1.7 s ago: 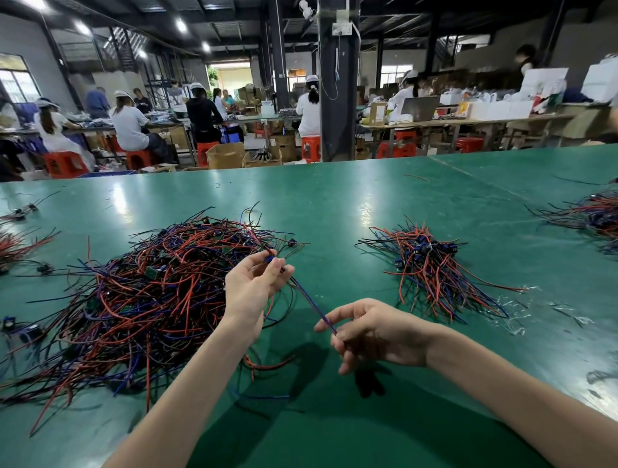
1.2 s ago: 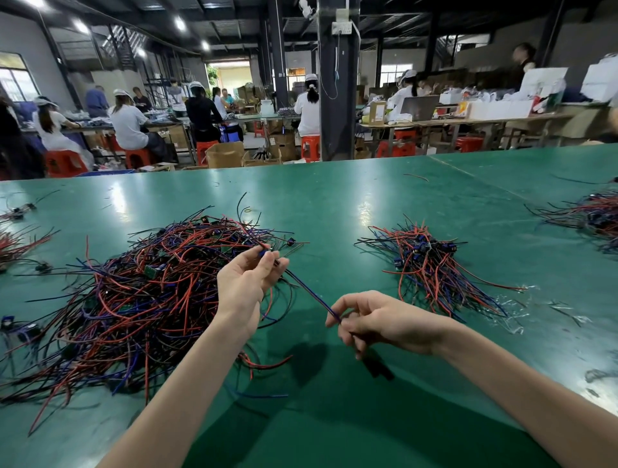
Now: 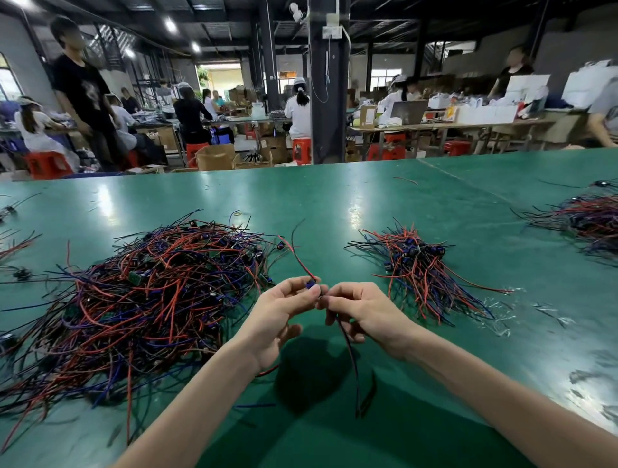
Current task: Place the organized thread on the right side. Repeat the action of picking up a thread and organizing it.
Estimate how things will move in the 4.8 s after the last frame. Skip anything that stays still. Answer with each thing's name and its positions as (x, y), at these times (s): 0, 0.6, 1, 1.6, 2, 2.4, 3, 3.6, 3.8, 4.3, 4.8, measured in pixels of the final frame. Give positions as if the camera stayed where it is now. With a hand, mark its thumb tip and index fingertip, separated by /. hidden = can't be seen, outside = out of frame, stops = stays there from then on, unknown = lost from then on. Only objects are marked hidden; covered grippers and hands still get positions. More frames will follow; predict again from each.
small circuit module with red, blue and black wires: (315, 288) (401, 234) hidden hidden hidden hidden hidden hidden hidden hidden hidden
small circuit module with red, blue and black wires: hidden hidden hidden hidden hidden hidden (180, 220) (235, 253) (234, 259) (232, 268) (261, 289)
left hand: (320, 287)/(319, 282) (324, 299)/(328, 293) (314, 298)/(318, 290) (309, 295)/(316, 284) (208, 254)/(212, 229) (162, 255)/(165, 247) (173, 207)/(177, 210) (239, 256)/(248, 235) (243, 266)/(255, 248) (305, 285)/(312, 274) (353, 322)/(365, 316)
right hand: (319, 301)/(322, 307) (404, 244)/(403, 246) (412, 244)/(423, 245) (365, 298)/(351, 298) (356, 308)/(344, 308) (355, 309)/(342, 311) (355, 308)/(342, 311) (354, 307)/(342, 310) (355, 308)/(341, 310) (333, 273)/(318, 285) (306, 285)/(280, 307)

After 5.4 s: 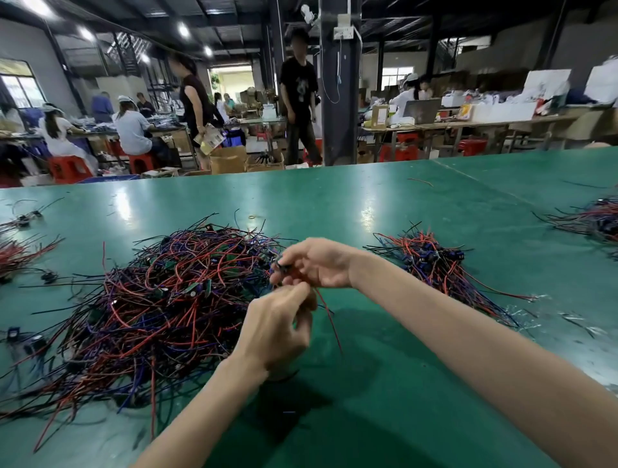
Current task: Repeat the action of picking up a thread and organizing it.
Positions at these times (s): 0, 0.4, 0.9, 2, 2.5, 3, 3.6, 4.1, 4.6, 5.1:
small circuit module with red, blue and black wires: (285, 269) (273, 231) (320, 243) (313, 323) (321, 324) (325, 331) (322, 336) (321, 338) (325, 339) (319, 324)
left hand: (305, 306)/(310, 309) (279, 299)/(277, 278) (289, 272)/(290, 262) (319, 305)/(321, 299) (325, 311)/(327, 311) (332, 321)/(337, 319) (334, 326)/(341, 329) (333, 327)/(338, 329) (337, 329)/(352, 317) (329, 314)/(344, 297)
right hand: (280, 265)/(275, 269) (256, 224)/(258, 237) (301, 243)/(305, 247) (315, 303)/(317, 308) (323, 304)/(325, 307) (335, 284)/(331, 292) (376, 258)/(374, 261) (376, 265)/(376, 269) (376, 271)/(379, 270) (364, 260)/(367, 266)

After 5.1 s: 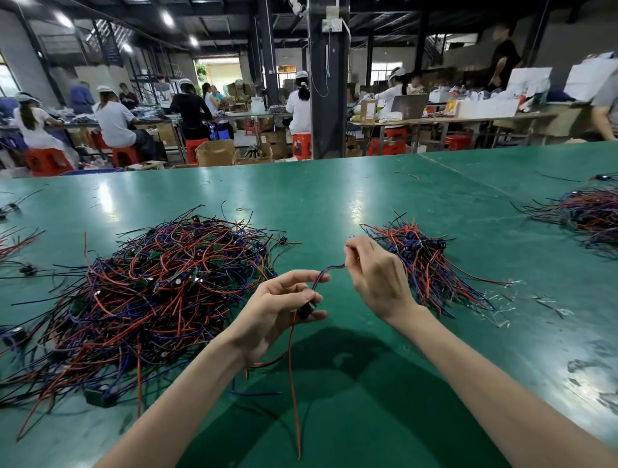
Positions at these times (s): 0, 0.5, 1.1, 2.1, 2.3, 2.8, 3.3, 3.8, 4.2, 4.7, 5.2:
small circuit module with red, blue and black wires: (305, 310) (305, 327) (309, 334) stops
left hand: (315, 299)/(330, 282) (314, 317)/(329, 313) (321, 325)/(335, 322) (317, 321)/(331, 319) (318, 322)/(330, 320) (319, 324)/(332, 320) (320, 323)/(331, 321) (320, 323)/(334, 320) (321, 324)/(334, 322) (324, 326)/(336, 323) (322, 324)/(333, 319)
right hand: (350, 247)/(352, 253) (353, 250)/(354, 252) (346, 259)/(340, 263) (348, 255)/(351, 256) (347, 255)/(353, 255) (348, 254)/(357, 255) (347, 253)/(353, 252) (346, 251)/(347, 249) (348, 250)/(351, 255) (349, 251)/(351, 254) (353, 249)/(348, 250)

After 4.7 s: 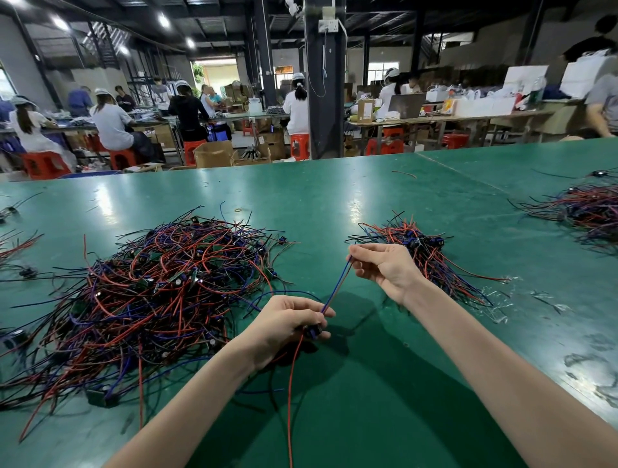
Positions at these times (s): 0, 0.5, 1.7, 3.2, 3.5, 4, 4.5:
left hand: (323, 324)/(335, 321) (321, 322)/(332, 317) (324, 326)/(335, 320) (321, 318)/(336, 316) (325, 314)/(338, 313) (334, 318)/(345, 312) (325, 312)/(339, 313)
right hand: (348, 250)/(350, 253) (351, 248)/(347, 249) (333, 262)/(338, 267) (350, 247)/(342, 251) (351, 243)/(344, 247) (345, 262)/(346, 264) (352, 247)/(354, 255)

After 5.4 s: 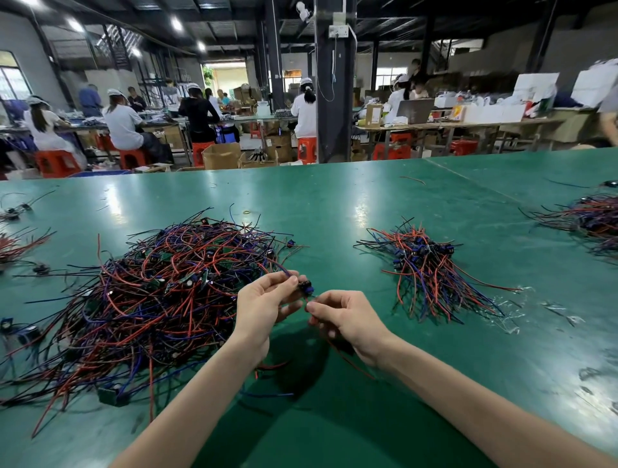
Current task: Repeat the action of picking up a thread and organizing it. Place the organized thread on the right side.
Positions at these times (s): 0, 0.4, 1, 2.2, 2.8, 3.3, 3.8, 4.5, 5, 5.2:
small circuit module with red, blue and black wires: (305, 288) (303, 282) (258, 247) (423, 237) hidden hidden hidden hidden hidden hidden
small circuit module with red, blue and black wires: hidden hidden hidden hidden hidden hidden (178, 236) (289, 275) (315, 290) (323, 296)
left hand: (296, 280)/(297, 275) (293, 274)/(294, 270) (249, 241)/(249, 238) (305, 285)/(318, 283) (277, 277)/(283, 271) (191, 280)/(190, 265) (176, 241)/(171, 227) (283, 256)/(290, 248) (309, 275)/(326, 282) (322, 288)/(327, 289)
right hand: (306, 306)/(310, 315) (306, 310)/(310, 317) (294, 354)/(300, 357) (419, 241)/(419, 244) (387, 251)/(391, 239) (361, 283)/(359, 286) (357, 284)/(353, 289) (310, 291)/(297, 287) (327, 277)/(323, 281) (329, 276)/(326, 285)

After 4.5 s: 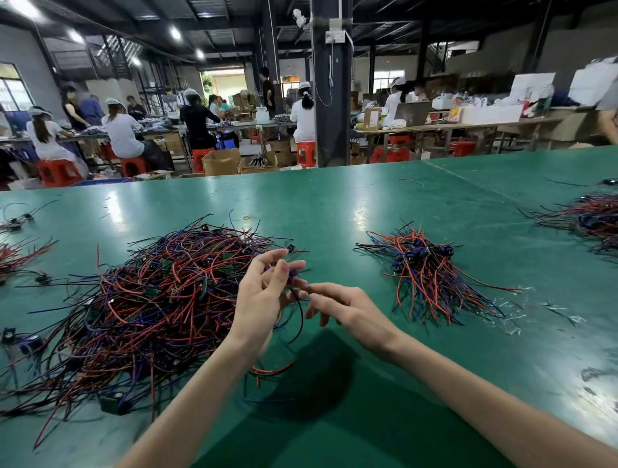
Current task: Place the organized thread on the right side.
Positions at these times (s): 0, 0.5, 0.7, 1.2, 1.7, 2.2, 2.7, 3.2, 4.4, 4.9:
small circuit module with red, blue and black wires: (289, 280) (315, 295) (323, 300) (321, 314) (320, 328) (314, 329) (314, 329) (316, 331) (317, 329) (321, 333)
left hand: (283, 261)/(289, 253) (308, 279)/(326, 286) (321, 293)/(327, 293) (329, 301)/(332, 310) (329, 311)/(331, 317) (325, 317)/(331, 322) (326, 319)/(330, 326) (330, 320)/(332, 328) (329, 318)/(331, 328) (335, 324)/(337, 331)
right hand: (310, 295)/(297, 292) (327, 282)/(322, 286) (328, 280)/(326, 289) (325, 289)/(330, 295) (342, 274)/(344, 280) (358, 265)/(367, 268) (359, 266)/(369, 267) (357, 267)/(363, 267) (368, 257)/(372, 267) (372, 260)/(379, 265)

